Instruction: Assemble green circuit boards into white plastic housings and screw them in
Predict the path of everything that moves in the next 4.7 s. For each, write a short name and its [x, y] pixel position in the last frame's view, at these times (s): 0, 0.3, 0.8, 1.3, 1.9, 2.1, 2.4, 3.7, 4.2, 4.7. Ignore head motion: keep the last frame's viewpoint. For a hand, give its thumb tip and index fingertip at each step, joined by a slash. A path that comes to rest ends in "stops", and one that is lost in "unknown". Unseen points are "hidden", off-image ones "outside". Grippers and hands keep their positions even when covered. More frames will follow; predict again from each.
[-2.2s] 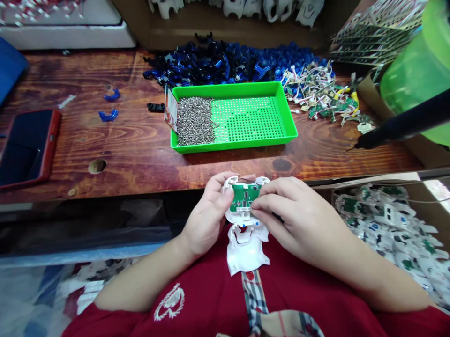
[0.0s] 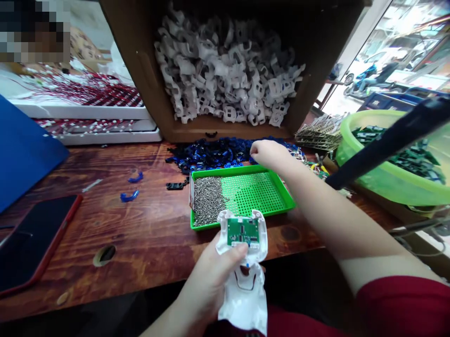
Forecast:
white plastic housing: [243, 269] [218, 284] [208, 293] [226, 281] [231, 276] [223, 269] [230, 267] [266, 271] [278, 268] [273, 266]
rectangular green circuit board: [243, 231] [222, 250] [210, 256] [222, 251] [224, 247] [211, 250] [215, 260] [257, 243] [271, 246] [267, 243]
round blue plastic button: hidden hidden hidden [227, 189] [233, 187] [254, 266] [246, 268] [261, 274] [263, 274] [265, 273]
left hand: [250, 243]/[248, 237] [229, 288]/[236, 251] [221, 325]/[226, 249] [239, 292]/[233, 248] [234, 284]/[232, 246] [249, 301]/[225, 244] [259, 297]/[261, 254] [269, 282]/[258, 249] [271, 290]/[266, 256] [271, 278]/[266, 266]
right hand: [251, 157]/[253, 157] [228, 165]/[232, 162] [223, 164]/[228, 162] [243, 171]/[240, 170] [235, 193]/[236, 187] [257, 271]/[254, 253] [250, 280]/[251, 262] [281, 277]/[280, 246] [270, 282]/[262, 247] [313, 236]/[312, 218]

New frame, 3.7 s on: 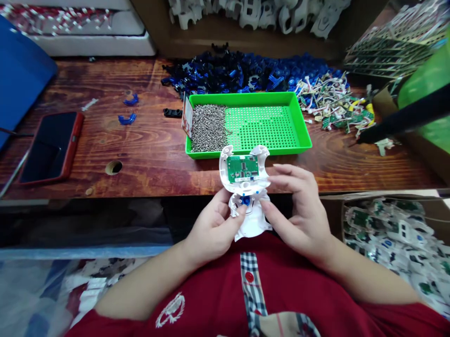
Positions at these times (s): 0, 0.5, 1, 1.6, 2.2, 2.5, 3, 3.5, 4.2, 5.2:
white plastic housing: [245, 192] [258, 192] [252, 191] [255, 187] [250, 188] [247, 191] stops
rectangular green circuit board: [243, 168] [256, 172] [251, 171] [246, 169] stops
small green circuit board with wire: hidden hidden hidden hidden [325, 144] [286, 167] [261, 199] [268, 211] [271, 195] [252, 189]
left hand: [252, 207]/[249, 181] [253, 213]/[256, 188] [256, 205]/[254, 197] [263, 209]/[255, 200] [259, 225]/[227, 178] [253, 226]/[216, 176] [249, 210]/[255, 188] [250, 216]/[268, 211] [260, 206]/[262, 195] [261, 203]/[273, 192]
right hand: [265, 205]/[272, 178] [254, 207]/[253, 179] [315, 176]/[321, 158] [324, 126]/[331, 121] [326, 160]/[332, 151] [295, 183]/[297, 174] [274, 213]/[280, 199] [281, 220]/[279, 206] [273, 211]/[279, 180] [266, 216]/[268, 194]

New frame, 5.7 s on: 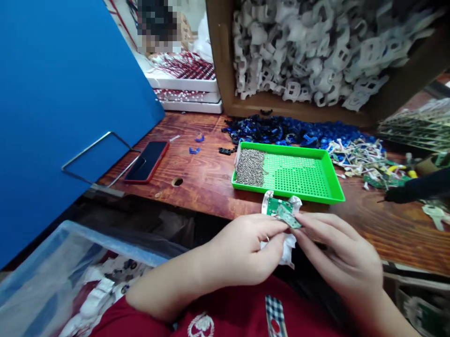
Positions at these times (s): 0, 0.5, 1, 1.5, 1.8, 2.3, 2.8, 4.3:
small green circuit board with wire: [288, 218] [310, 211] [328, 205] [339, 198] [326, 204] [300, 218] [283, 235] [286, 229]
dark curved plastic bracket: hidden hidden hidden [242, 170] [252, 226] [269, 230] [269, 225] [275, 225]
left hand: [289, 243]/[301, 258] [232, 131]/[230, 133] [232, 123]/[230, 124] [241, 172]/[241, 165] [248, 217]/[249, 210] [276, 241]/[278, 221] [278, 236]/[275, 225] [282, 234]/[285, 221]

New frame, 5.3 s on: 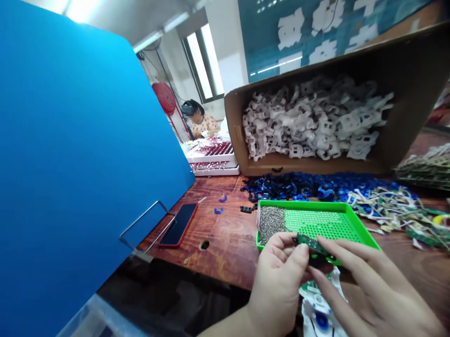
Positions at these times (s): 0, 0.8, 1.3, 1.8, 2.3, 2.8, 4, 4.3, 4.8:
white plastic housing: [322, 301] [322, 301] [321, 304] [320, 306] [332, 326] [319, 312] [328, 312] [341, 320] [343, 322]
rectangular green circuit board: [320, 276] [320, 276] [316, 279] [312, 282] [320, 281] [311, 274] [319, 283] [334, 298] [336, 295]
round blue plastic button: [321, 320] hidden hidden [318, 325] [328, 334] hidden hidden hidden hidden
small green circuit board with wire: [311, 245] [298, 260] [342, 269] [339, 287] [353, 306] [327, 330] outside outside outside
dark curved plastic bracket: [313, 253] [299, 268] [339, 272] [336, 291] [355, 320] outside outside outside outside
left hand: [308, 243]/[299, 238] [295, 264]/[286, 252] unknown
right hand: [319, 277]/[321, 240] [309, 282]/[310, 256] [341, 286]/[341, 264] [345, 306]/[335, 273] outside/[365, 301] outside/[333, 321] outside/[343, 316] outside/[339, 320] outside/[339, 320]

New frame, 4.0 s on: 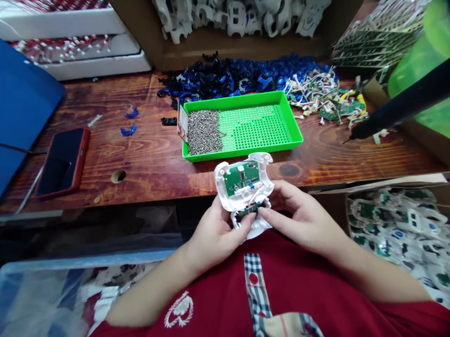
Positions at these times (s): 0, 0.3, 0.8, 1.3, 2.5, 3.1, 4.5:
white plastic housing: [246, 194] [254, 195] [255, 196] [251, 195] [248, 186] [242, 189] [249, 201]
rectangular green circuit board: [242, 177] [253, 183] [254, 180] [249, 176] [248, 171] [239, 170] [244, 179]
black electric screwdriver: [404, 103] [404, 103] [404, 103] [404, 103] [404, 103] [404, 103] [389, 71]
left hand: [254, 217]/[250, 186] [251, 221]/[262, 203] [255, 223]/[266, 206] [251, 221]/[255, 199] [244, 215]/[249, 196] [247, 211]/[243, 186] [260, 213]/[261, 201]
right hand: [261, 214]/[255, 194] [256, 218]/[251, 197] [256, 217]/[251, 198] [267, 217]/[253, 203] [248, 217]/[246, 186] [264, 210]/[260, 202] [409, 34]/[425, 16]

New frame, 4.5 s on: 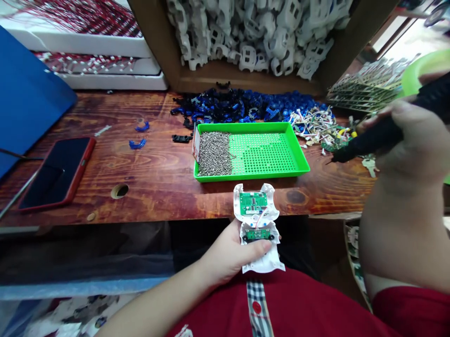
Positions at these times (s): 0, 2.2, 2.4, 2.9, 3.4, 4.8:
black electric screwdriver: [397, 126] [329, 165] [328, 177] [312, 175] [308, 174] [307, 67]

